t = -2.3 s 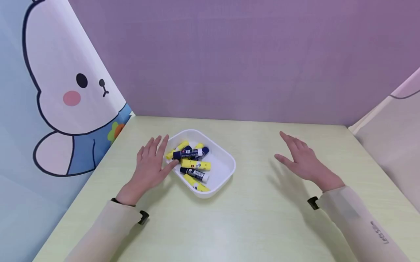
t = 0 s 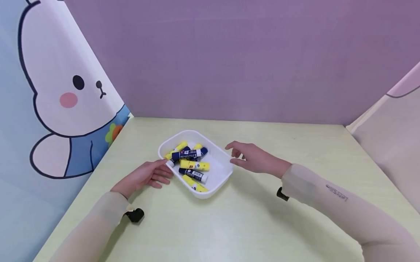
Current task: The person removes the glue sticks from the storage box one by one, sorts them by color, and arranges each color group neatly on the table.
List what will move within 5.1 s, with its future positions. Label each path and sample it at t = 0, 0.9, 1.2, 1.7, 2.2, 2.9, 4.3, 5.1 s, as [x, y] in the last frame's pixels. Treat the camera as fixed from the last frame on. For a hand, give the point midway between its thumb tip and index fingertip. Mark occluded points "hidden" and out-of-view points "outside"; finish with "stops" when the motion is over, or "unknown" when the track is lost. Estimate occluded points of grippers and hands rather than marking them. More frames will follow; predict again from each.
left hand: [168, 167] [160, 153] stops
right hand: [227, 157] [216, 150] [211, 148] [199, 150] [191, 147] [188, 153] [190, 149] unknown

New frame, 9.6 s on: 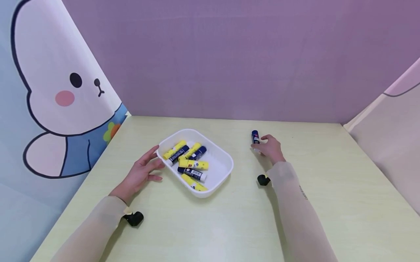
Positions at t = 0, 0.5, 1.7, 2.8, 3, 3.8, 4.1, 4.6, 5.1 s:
right hand: [257, 142] [257, 141] [256, 135] [239, 129] [235, 130] [220, 137] [214, 141] [204, 153] [200, 164]

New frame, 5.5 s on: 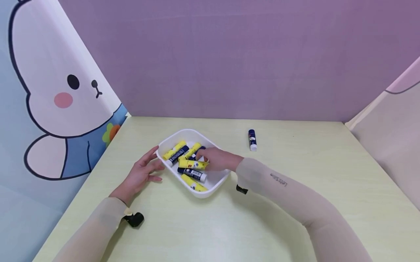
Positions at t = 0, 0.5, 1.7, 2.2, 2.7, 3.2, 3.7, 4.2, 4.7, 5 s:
yellow glue stick: [193, 164] [193, 164] [195, 155] [199, 152] [207, 146] [222, 139] [240, 135] [253, 139] [260, 148] [262, 156]
right hand: [199, 166] [199, 166] [202, 158] [204, 156] [212, 152] [225, 146] [241, 145] [253, 148] [261, 158] [263, 165]

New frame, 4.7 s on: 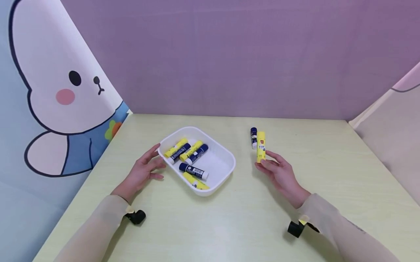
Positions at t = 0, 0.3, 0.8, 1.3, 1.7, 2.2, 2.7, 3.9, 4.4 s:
yellow glue stick: [261, 147] [263, 155] [262, 163] [261, 167] [259, 167] [256, 168] [257, 169] [256, 174] [256, 174]
right hand: [262, 157] [265, 164] [266, 170] [264, 170] [260, 167] [256, 167] [257, 168] [256, 155] [249, 151]

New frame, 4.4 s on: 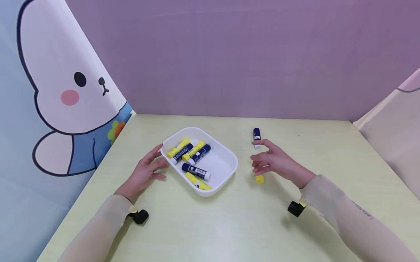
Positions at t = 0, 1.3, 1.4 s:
right hand: [251, 151] [213, 154] [210, 157]

